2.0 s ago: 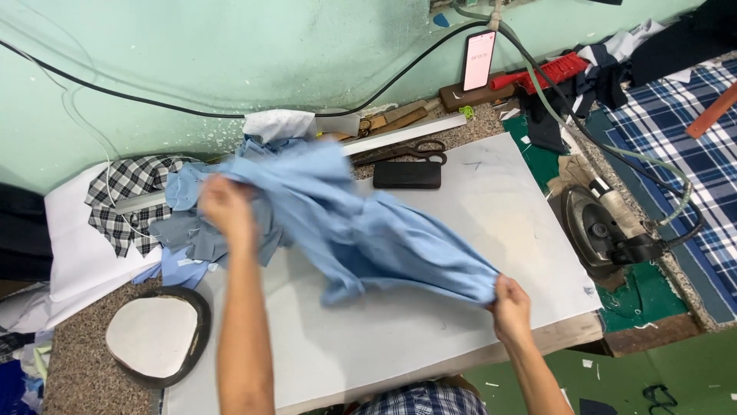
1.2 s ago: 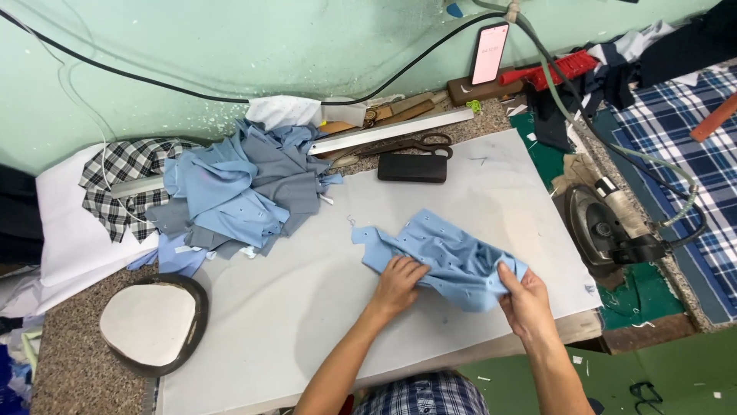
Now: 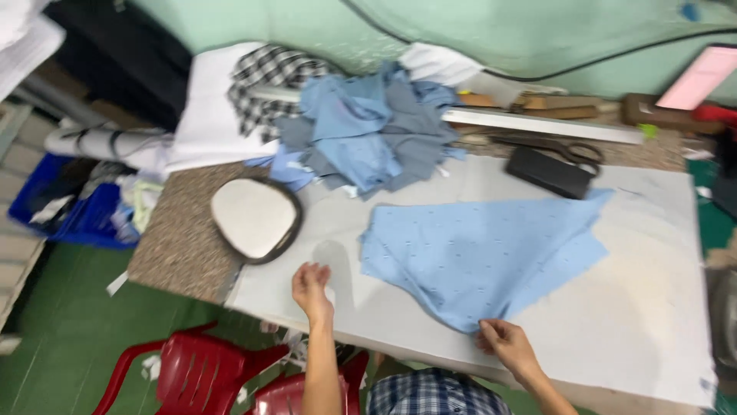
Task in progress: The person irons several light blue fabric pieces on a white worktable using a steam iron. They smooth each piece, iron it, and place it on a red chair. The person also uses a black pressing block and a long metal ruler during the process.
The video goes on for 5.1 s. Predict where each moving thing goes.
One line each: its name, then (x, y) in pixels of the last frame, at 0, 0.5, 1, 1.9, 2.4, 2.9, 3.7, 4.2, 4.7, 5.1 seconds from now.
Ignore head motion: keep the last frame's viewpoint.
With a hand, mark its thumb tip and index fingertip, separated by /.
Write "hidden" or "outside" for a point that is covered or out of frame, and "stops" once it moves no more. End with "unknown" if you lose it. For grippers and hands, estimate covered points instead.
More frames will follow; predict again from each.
light blue patterned shirt panel: (478, 254) (466, 256) (466, 256) (465, 270) (466, 303) (484, 317) outside (475, 332) (466, 303) (475, 316)
black pressing block with white top: (257, 219) (255, 218) (265, 175) (278, 181) stops
left hand: (310, 269)/(309, 266) (249, 252)/(262, 256) (308, 183)/(319, 183) (327, 283)/(325, 289) (376, 245)/(376, 238) (356, 264)/(362, 263) (261, 407)/(267, 395) (329, 270)/(322, 257) (359, 318)/(340, 294) (355, 330)/(334, 300)
right hand: (480, 322)/(474, 327) (334, 255)/(344, 251) (360, 277)/(369, 267) (538, 359)/(533, 358) (569, 284)/(585, 266) (606, 311)/(599, 299) outside (587, 302)/(593, 285) (529, 363)/(556, 340) (543, 381)/(574, 362)

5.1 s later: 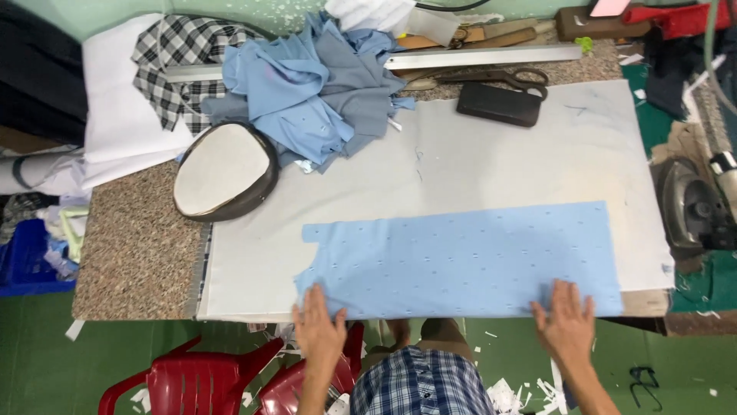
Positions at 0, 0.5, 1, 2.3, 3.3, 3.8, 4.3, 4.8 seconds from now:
light blue patterned shirt panel: (461, 263) (433, 273) (437, 269) (429, 271) (404, 270) (379, 273) (417, 264) (417, 273)
steam iron: (697, 207) (697, 207) (697, 207) (503, 257) (364, 248) (304, 238) (324, 245) (496, 247)
left hand: (345, 307)/(317, 283) (359, 311)/(334, 283) (460, 291)/(434, 261) (431, 256)/(408, 233) (270, 241)/(257, 234) (302, 295)/(278, 284) (314, 278)/(284, 262) (358, 254)/(334, 229)
right hand: (532, 306)/(556, 281) (525, 303)/(546, 275) (639, 265)/(655, 246) (486, 264)/(498, 251) (332, 256)/(347, 241) (264, 247)/(286, 231) (286, 243)/(306, 231) (475, 228)/(495, 233)

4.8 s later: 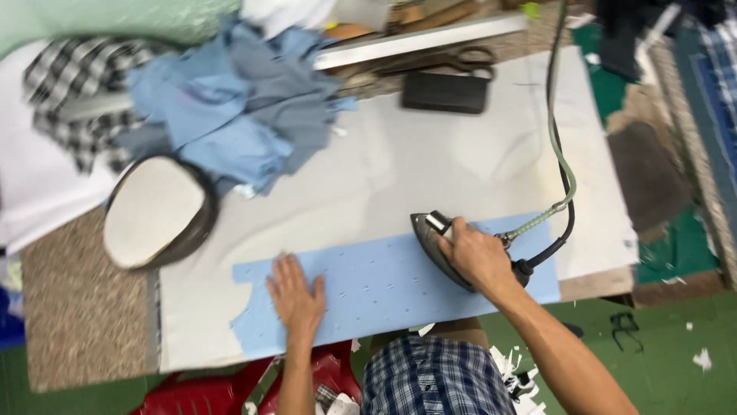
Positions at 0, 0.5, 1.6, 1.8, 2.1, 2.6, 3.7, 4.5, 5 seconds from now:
light blue patterned shirt panel: (386, 286) (386, 277) (404, 276) (407, 276) (421, 277) (412, 280) (408, 285) stops
steam iron: (461, 251) (631, 223) (671, 193) stops
long metal ruler: (328, 58) (328, 58) (328, 58) (328, 58) (328, 58) (328, 58) (328, 58) (351, 58) (501, 136)
left hand: (321, 276)/(291, 255) (373, 279)/(343, 256) (348, 312)/(317, 296) (329, 313)/(293, 304) (331, 318)/(293, 310) (360, 294)/(335, 272) (343, 201)/(316, 181) (351, 177)/(328, 160) (345, 192)/(331, 184)
right hand: (434, 241)/(456, 241) (605, 194)/(620, 201) (499, 270)/(518, 237) (496, 271)/(513, 238) (509, 278)/(524, 241) (482, 275)/(488, 243) (437, 180)/(434, 164) (375, 67)/(369, 49) (555, 155)/(563, 133)

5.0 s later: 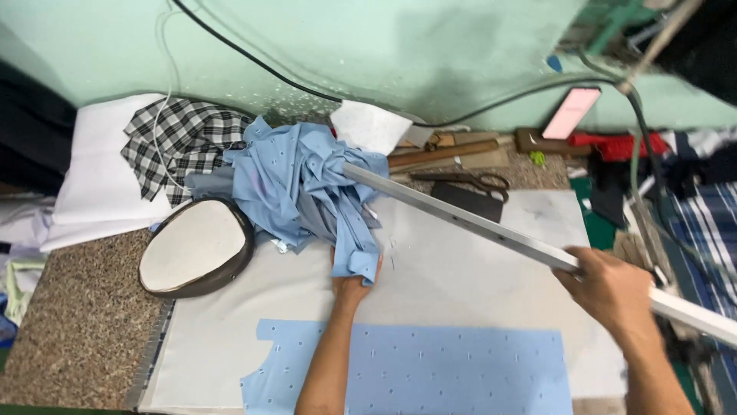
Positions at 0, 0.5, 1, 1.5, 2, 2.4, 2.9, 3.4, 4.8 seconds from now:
long metal ruler: (518, 243) (540, 297) (464, 336) (430, 329) (421, 314) (423, 314) (415, 312) stops
left hand: (369, 263)/(355, 254) (387, 220)/(378, 210) (396, 343)/(402, 317) (371, 338)/(372, 319) (349, 323)/(335, 304) (215, 292)/(214, 301) (205, 279)/(193, 287) (368, 335)/(351, 310) (396, 361)/(383, 339)
right hand: (560, 269)/(568, 252) outside/(638, 409) (493, 355)/(490, 331) (498, 342)/(493, 321) (516, 337)/(524, 316) (429, 342)/(432, 317) (445, 340)/(450, 318) (526, 332)/(531, 313) (516, 360)/(524, 342)

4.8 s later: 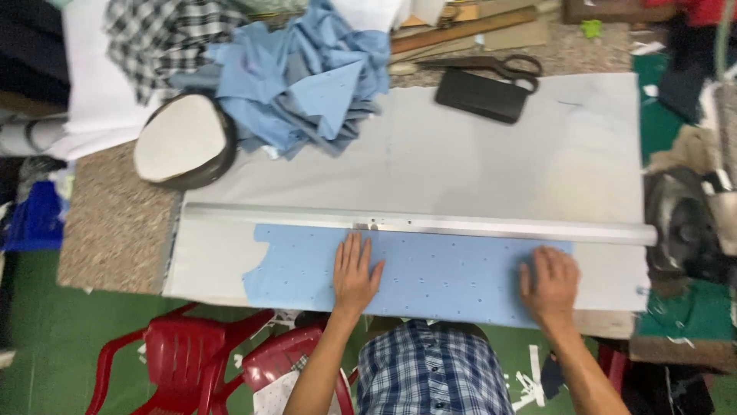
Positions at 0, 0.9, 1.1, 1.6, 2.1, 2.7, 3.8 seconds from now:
light blue patterned shirt panel: (415, 274) (398, 272) (398, 271) (422, 274) (404, 271) (401, 268) (414, 272)
long metal ruler: (415, 222) (415, 222) (415, 222) (415, 222) (415, 222) (415, 222) (412, 208)
left hand: (387, 262)/(373, 240) (512, 286)/(508, 261) (494, 285)/(489, 262) (329, 262)/(319, 248) (320, 254)/(312, 238) (293, 293)/(271, 265) (389, 217)/(382, 195)
right hand: (518, 267)/(531, 250) (533, 262)/(540, 254) (530, 263)/(536, 252) (350, 270)/(350, 263) (394, 244)/(398, 237) (330, 294)/(334, 271) (530, 229)/(531, 212)

